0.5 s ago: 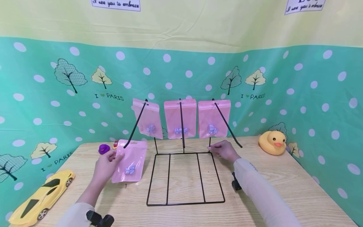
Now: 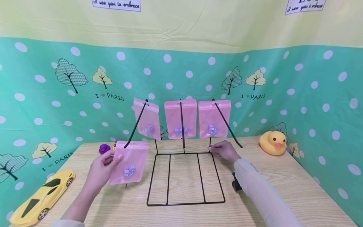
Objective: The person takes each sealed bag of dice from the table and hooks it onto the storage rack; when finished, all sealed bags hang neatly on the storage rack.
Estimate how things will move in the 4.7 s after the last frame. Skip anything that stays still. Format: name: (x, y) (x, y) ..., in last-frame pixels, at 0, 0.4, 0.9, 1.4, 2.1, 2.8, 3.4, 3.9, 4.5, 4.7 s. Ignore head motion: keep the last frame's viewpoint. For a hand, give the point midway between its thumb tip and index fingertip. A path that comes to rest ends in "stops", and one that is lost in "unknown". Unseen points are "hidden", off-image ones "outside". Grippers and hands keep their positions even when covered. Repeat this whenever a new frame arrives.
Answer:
pink sealed bag of dice: (129, 163) (128, 165) (123, 169) (120, 169) (126, 167) (133, 159) (138, 147) (142, 137) (144, 129) (145, 126)
left hand: (118, 157) (115, 160) (107, 166) (103, 165) (110, 161) (117, 154) (124, 141) (129, 132) (131, 123) (132, 121)

